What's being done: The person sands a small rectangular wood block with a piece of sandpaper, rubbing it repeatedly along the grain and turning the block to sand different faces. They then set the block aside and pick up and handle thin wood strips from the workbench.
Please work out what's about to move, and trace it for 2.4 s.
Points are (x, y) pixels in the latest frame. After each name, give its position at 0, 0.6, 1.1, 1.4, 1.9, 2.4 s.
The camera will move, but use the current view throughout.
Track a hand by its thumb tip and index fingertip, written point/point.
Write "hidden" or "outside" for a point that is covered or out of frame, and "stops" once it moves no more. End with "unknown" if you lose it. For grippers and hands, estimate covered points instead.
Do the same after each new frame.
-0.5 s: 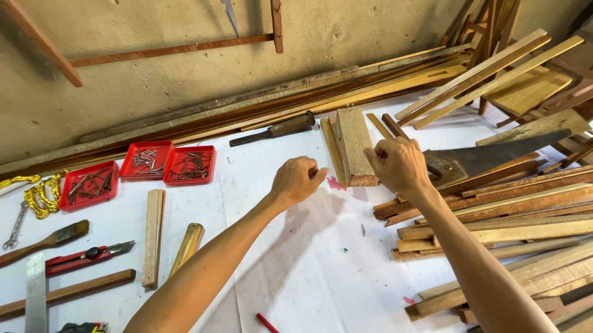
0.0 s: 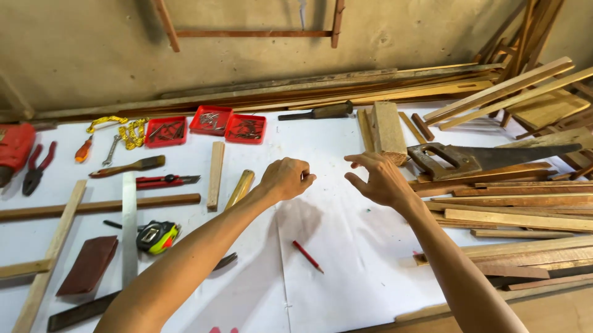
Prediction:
short pale wood strip: (215, 176) (215, 176) (215, 177) (215, 176) (214, 179) (228, 162)
left hand: (314, 177)/(303, 180) (218, 199)/(210, 201) (207, 175)/(198, 177) (212, 177)/(198, 176) (207, 179)/(198, 180) (225, 177)/(213, 162)
right hand: (347, 177)/(347, 159) (245, 192)/(237, 175) (224, 179)/(217, 164) (219, 172)/(210, 165) (220, 177)/(211, 165) (232, 169)/(228, 146)

